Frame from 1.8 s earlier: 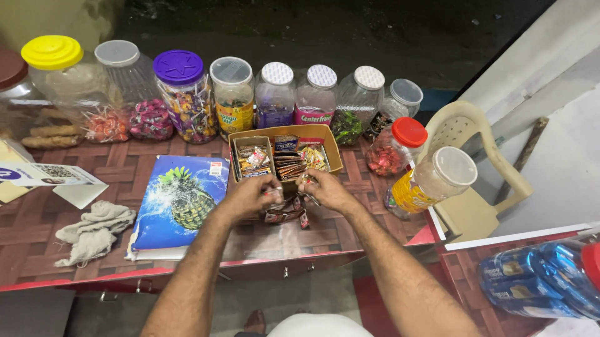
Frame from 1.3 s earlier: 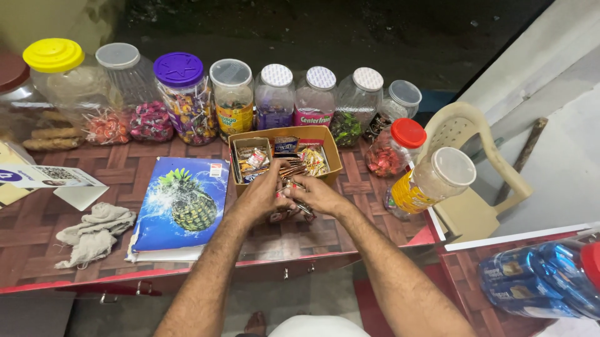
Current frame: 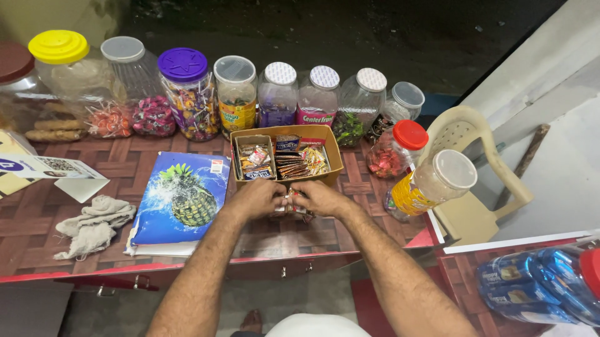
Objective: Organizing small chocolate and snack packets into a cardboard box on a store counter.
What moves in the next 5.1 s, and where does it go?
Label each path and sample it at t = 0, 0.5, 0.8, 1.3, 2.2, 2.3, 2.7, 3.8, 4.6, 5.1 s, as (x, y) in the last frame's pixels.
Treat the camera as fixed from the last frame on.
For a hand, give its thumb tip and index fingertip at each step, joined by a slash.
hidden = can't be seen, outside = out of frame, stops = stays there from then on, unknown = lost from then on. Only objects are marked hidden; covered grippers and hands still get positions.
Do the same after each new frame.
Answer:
left hand: (286, 202)/(282, 199) (284, 195)/(281, 192) (284, 204)/(279, 198) (286, 201)/(284, 191) (292, 208)/(289, 166) (289, 208)/(284, 172) (281, 203)/(279, 198) (283, 201)/(279, 200) (273, 207)/(273, 205) (280, 216)/(278, 209)
right hand: (288, 201)/(295, 200) (291, 199)/(290, 196) (290, 202)/(293, 200) (289, 199)/(289, 196) (282, 192)/(285, 199) (285, 193)/(285, 195) (294, 198)/(295, 196) (287, 202)/(292, 200) (282, 212)/(284, 202) (280, 212)/(283, 204)

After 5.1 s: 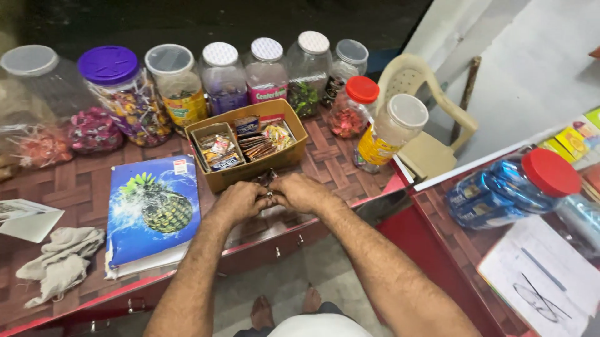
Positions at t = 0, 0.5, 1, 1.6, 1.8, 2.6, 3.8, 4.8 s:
strip of small red and white candy sachets: (268, 194) (275, 187) (281, 189) (297, 186) (298, 187) (300, 194) (294, 198) (292, 191)
bunch of loose candy sachets: hidden hidden hidden hidden hidden (332, 188) (319, 199) (319, 195)
left hand: (271, 204)/(267, 199) (276, 194)/(274, 189) (283, 196)/(280, 193) (309, 195)/(297, 177) (310, 198)/(300, 166) (300, 197)/(294, 193) (298, 197)/(295, 195) (291, 190)/(287, 193)
right hand: (271, 201)/(271, 192) (282, 192)/(286, 188) (291, 197)/(288, 191) (306, 174)/(305, 177) (300, 177)/(300, 183) (312, 175)/(314, 176) (298, 196)/(300, 195) (298, 191)/(295, 189)

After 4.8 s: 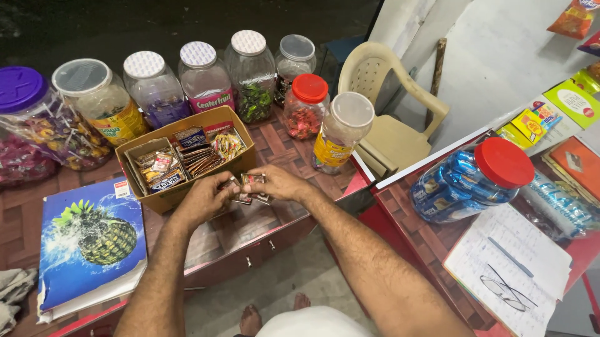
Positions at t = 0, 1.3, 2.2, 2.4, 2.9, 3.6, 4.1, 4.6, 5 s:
strip of small red and white candy sachets: (239, 190) (257, 185) (258, 182) (259, 181) (254, 179) (259, 185) (258, 181) stops
bunch of loose candy sachets: (260, 194) (276, 196) stops
left hand: (236, 189)/(235, 192) (256, 182)/(256, 172) (258, 183)/(255, 177) (257, 184)/(255, 176) (255, 173)/(255, 173) (261, 188)/(258, 186) (260, 183)/(260, 180) (259, 189)/(253, 186) (258, 185)/(252, 178)
right hand: (244, 190)/(245, 187) (275, 189)/(283, 165) (263, 182)/(264, 176) (261, 181)/(264, 175) (261, 175)/(262, 170) (266, 192)/(269, 185) (266, 181)/(266, 173) (265, 185)/(266, 177) (263, 186)/(263, 176)

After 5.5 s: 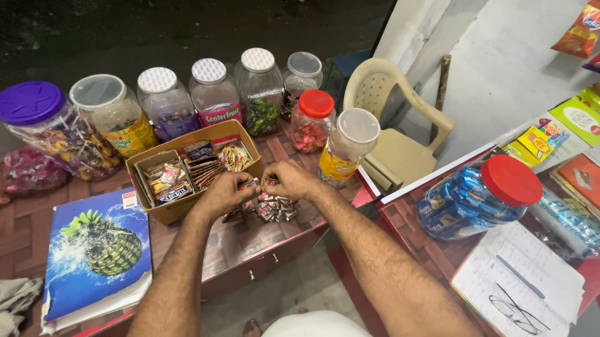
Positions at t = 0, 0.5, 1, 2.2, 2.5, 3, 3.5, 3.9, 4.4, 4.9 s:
strip of small red and white candy sachets: (251, 190) (243, 191) (254, 191) (258, 194) (257, 195) (251, 187) (238, 190) (250, 181) (259, 184) (264, 188)
left hand: (257, 189)/(254, 190) (246, 188)/(243, 191) (268, 201)/(255, 163) (259, 200)/(253, 196) (260, 194)/(255, 191) (254, 181)/(251, 181) (241, 183)/(238, 186) (259, 185)/(248, 161) (255, 191)/(245, 189) (260, 191)/(260, 186)
right hand: (264, 191)/(265, 181) (277, 189)/(277, 184) (261, 176)/(258, 185) (264, 200)/(267, 193) (260, 196)/(269, 192) (259, 184)/(263, 187) (267, 178)/(269, 181) (255, 170)/(253, 182) (268, 175)/(273, 180) (273, 166)/(270, 175)

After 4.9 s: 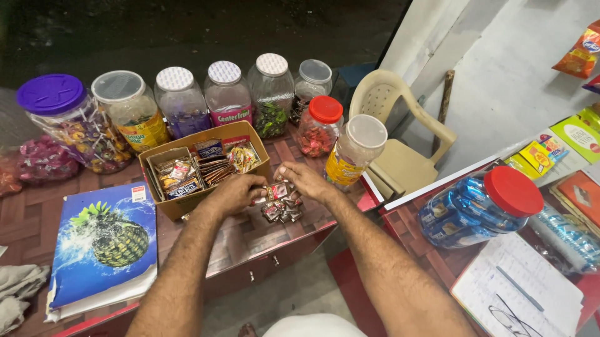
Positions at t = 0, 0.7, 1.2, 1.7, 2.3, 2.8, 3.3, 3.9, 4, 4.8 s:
strip of small red and white candy sachets: (271, 191) (265, 194) (259, 186) (260, 186) (265, 185) (265, 187) (261, 191) (255, 196) (254, 195) (249, 195)
left hand: (266, 193)/(267, 189) (267, 196)/(259, 197) (258, 179)/(256, 178) (261, 185)/(255, 185) (275, 192)/(266, 177) (275, 191)/(262, 172) (262, 194)/(258, 186) (264, 202)/(256, 193) (260, 199)/(254, 186) (251, 199)/(246, 192)
right hand: (280, 170)/(277, 179) (269, 193)/(275, 192) (266, 178)/(267, 178) (267, 188)/(269, 181) (272, 180)/(269, 187) (273, 182)/(270, 188) (272, 183)/(269, 195) (259, 191)/(262, 190) (259, 195)/(262, 199) (254, 200)/(259, 196)

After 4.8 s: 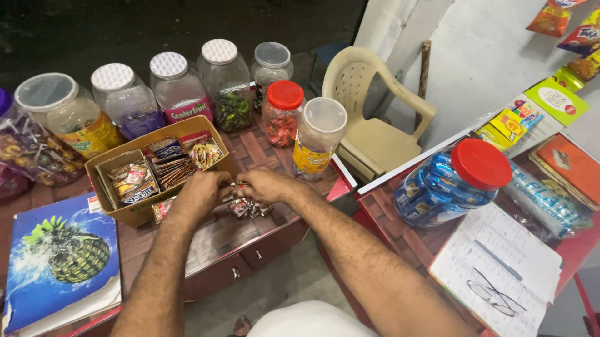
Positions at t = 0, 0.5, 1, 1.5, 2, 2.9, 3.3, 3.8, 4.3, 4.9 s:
strip of small red and white candy sachets: (232, 187) (230, 189) (232, 187) (229, 186) (226, 178) (240, 185) (252, 187) (248, 189) (241, 177) (243, 185)
left hand: (234, 191)/(230, 184) (235, 191)/(226, 187) (234, 184)/(231, 178) (237, 193)/(228, 186) (230, 181)/(221, 177) (249, 188)/(241, 160) (248, 186)/(241, 187) (250, 188)/(245, 187) (243, 173)/(240, 174) (248, 193)/(241, 189)
right hand: (238, 193)/(244, 188) (237, 185)/(238, 182) (236, 181)/(242, 181) (240, 184)/(241, 177) (235, 176)/(237, 171) (242, 175)/(246, 185) (263, 174)/(263, 176) (251, 186)/(259, 184) (248, 170)/(251, 172) (244, 192)/(248, 182)

